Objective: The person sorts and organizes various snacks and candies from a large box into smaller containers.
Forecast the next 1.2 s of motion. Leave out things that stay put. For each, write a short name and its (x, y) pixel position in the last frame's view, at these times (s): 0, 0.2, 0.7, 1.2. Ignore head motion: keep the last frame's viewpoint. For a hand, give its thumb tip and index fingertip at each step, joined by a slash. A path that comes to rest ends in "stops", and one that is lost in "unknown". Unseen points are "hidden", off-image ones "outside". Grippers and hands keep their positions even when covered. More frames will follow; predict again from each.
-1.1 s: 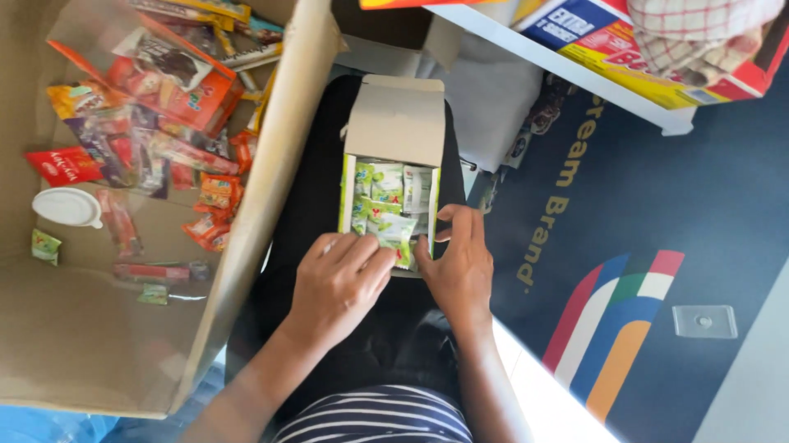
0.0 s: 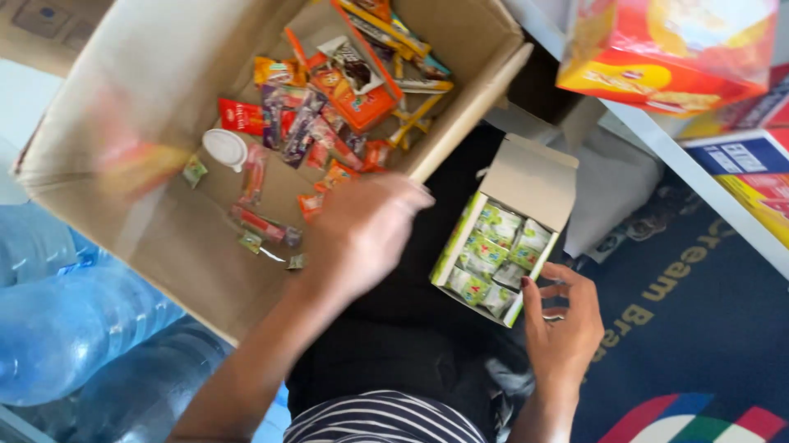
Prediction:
small green candy packet: (195, 171) (205, 167) (234, 156) (269, 143)
left hand: (397, 209)/(412, 200) (205, 129)/(207, 121) (237, 143)/(231, 140) (260, 152)/(247, 142)
right hand: (524, 281)/(545, 270) (493, 261)/(509, 250) (495, 254)/(505, 238) (543, 258)/(560, 245)

